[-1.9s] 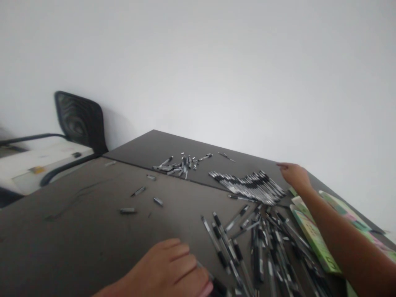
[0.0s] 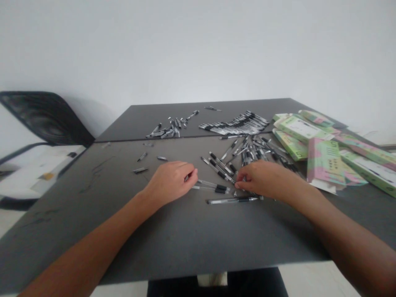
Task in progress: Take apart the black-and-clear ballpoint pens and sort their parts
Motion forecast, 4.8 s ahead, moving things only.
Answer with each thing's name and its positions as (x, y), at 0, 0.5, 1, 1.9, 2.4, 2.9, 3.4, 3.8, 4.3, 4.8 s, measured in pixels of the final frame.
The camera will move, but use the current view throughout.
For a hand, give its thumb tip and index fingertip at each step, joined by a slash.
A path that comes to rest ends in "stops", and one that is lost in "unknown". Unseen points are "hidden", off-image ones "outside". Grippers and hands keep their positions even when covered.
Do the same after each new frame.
thin black ink refill: hidden hidden (199, 158) (199, 151) (196, 153) (207, 155) (222, 153) (238, 150) (294, 132) (300, 132)
clear pen barrel with black grip: hidden hidden hidden hidden (214, 155) (217, 163) (211, 173) (212, 171) (222, 187) (222, 186)
left hand: (194, 170)/(186, 181) (195, 172)/(188, 182) (215, 172)/(220, 172) (207, 165)/(210, 175) (208, 164)/(214, 163) (208, 167)/(216, 169) (213, 170)/(213, 197) (221, 181)/(224, 198) (226, 194)/(222, 212) (223, 193)/(215, 213)
right hand: (239, 183)/(239, 184) (241, 178)/(242, 181) (212, 185)/(215, 188) (222, 176)/(222, 178) (210, 173)/(210, 169) (208, 178)/(208, 176) (213, 178)/(208, 184) (233, 152)/(231, 160) (284, 133)/(282, 141) (291, 134)/(290, 140)

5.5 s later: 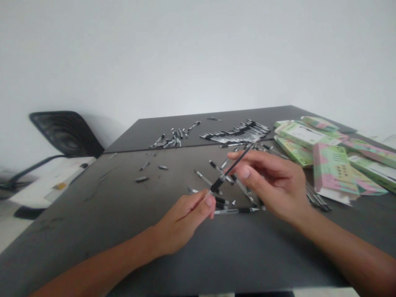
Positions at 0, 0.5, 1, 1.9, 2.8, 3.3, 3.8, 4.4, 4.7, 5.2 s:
clear pen barrel with black grip: (213, 189) (197, 174) (197, 173) (197, 172) (185, 171) (186, 172) (189, 176) (210, 187) (214, 190) (213, 189)
small silver pen tip cone: hidden hidden hidden hidden hidden hidden (264, 179) (225, 165) (223, 167) (226, 165)
left hand: (212, 195)/(209, 220) (200, 180)/(200, 202) (200, 178)/(200, 200) (199, 178)/(198, 199) (189, 172)/(188, 196) (191, 172)/(187, 197) (191, 179)/(188, 203) (208, 190)/(201, 214) (213, 194)/(202, 215) (212, 193)/(204, 218)
right hand: (235, 169)/(228, 158) (243, 164)/(249, 165) (251, 187)/(248, 181) (248, 161)/(245, 160) (268, 181)/(268, 180) (268, 187)/(264, 181) (269, 180)/(272, 184) (228, 159)/(223, 169) (226, 164)/(221, 166) (227, 159)/(224, 162)

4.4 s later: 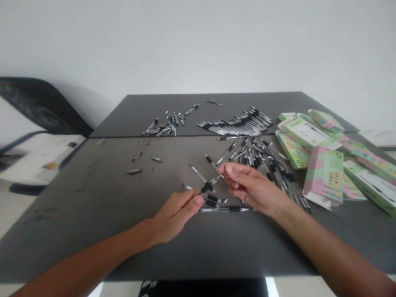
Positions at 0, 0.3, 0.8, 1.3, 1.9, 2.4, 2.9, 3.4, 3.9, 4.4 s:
clear pen barrel with black grip: (204, 191) (207, 194) (207, 193) (207, 193) (210, 196) (209, 199) (207, 195) (208, 196) (207, 198) (208, 201)
small silver pen tip cone: (221, 172) (219, 174) (222, 176) (222, 179) (220, 186) (223, 185) (215, 182) (214, 182) (211, 183) (211, 189)
left hand: (202, 197)/(193, 214) (206, 200)/(194, 216) (206, 200)/(196, 219) (206, 200)/(196, 219) (208, 203)/(197, 219) (209, 206)/(203, 218) (207, 204)/(203, 216) (208, 206)/(205, 219) (208, 209)/(205, 223) (208, 212)/(210, 222)
right hand: (225, 168)/(219, 173) (223, 174)/(217, 171) (225, 170)/(221, 170) (222, 176)/(219, 175) (217, 182)/(223, 187) (208, 190)/(222, 191) (214, 185)/(207, 178) (210, 188)/(203, 186) (210, 188)/(200, 185) (208, 197)/(196, 191)

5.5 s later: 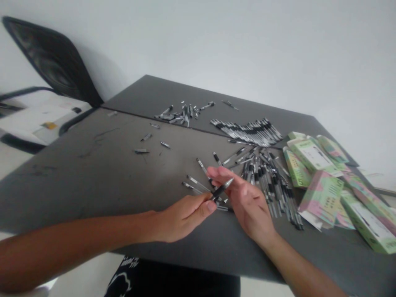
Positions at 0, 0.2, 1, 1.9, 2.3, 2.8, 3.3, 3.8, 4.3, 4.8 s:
small silver pen tip cone: (229, 182) (230, 184) (223, 179) (227, 183) (221, 186) (222, 178) (222, 177) (225, 180) (226, 183) (227, 184)
left hand: (216, 204)/(205, 218) (216, 205)/(207, 218) (213, 199)/(201, 214) (214, 204)/(204, 217) (212, 203)/(202, 216) (212, 198)/(202, 215) (210, 197)/(204, 213) (211, 198)/(203, 215) stops
right hand: (233, 187)/(220, 173) (231, 184)/(220, 180) (227, 183)/(227, 169) (224, 187)/(218, 183) (248, 167)/(249, 153) (261, 173)/(260, 170) (248, 165)/(244, 160) (247, 173)/(245, 168) (250, 177)/(245, 176) (262, 158)/(260, 156)

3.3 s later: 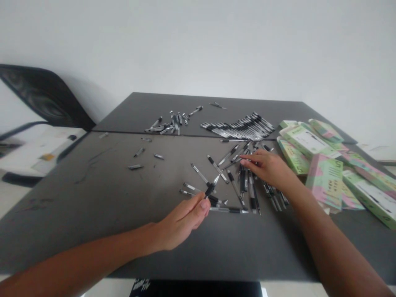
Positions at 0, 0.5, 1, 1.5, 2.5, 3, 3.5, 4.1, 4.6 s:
clear pen barrel with black grip: (208, 192) (210, 194) (211, 196) (212, 196) (214, 198) (213, 198) (213, 198) stops
small silver pen tip cone: (217, 179) (219, 182) (222, 185) (223, 185) (225, 186) (225, 186) (224, 186) hidden hidden
clear pen cap with black clip: hidden hidden hidden hidden hidden (252, 146) (233, 165) (227, 172) (225, 174)
right hand: (243, 162)/(239, 158) (243, 170)/(241, 165) (247, 174)/(243, 174) (257, 152)/(255, 151) (245, 153)/(244, 151) (247, 146)/(246, 145) (235, 165)/(226, 161) (230, 172)/(222, 169) (225, 177)/(217, 172)

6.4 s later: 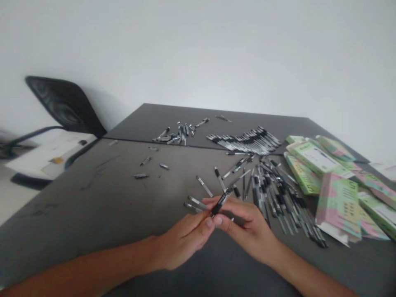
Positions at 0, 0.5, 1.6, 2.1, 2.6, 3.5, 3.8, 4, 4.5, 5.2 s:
clear pen barrel with black grip: (215, 211) (265, 173) (211, 140) (214, 142) stops
clear pen cap with black clip: (226, 194) (281, 150) (204, 138) (206, 138) stops
left hand: (214, 218)/(208, 240) (217, 222)/(224, 234) (229, 252)/(226, 241) unknown
right hand: (215, 221)/(207, 212) (267, 170)/(257, 171) (209, 141)/(212, 143) (213, 142)/(216, 142) (216, 143)/(220, 144) (220, 147)/(225, 138) (222, 178)/(228, 185) (231, 182)/(239, 189) (248, 215)/(245, 213) (237, 206)/(247, 210)

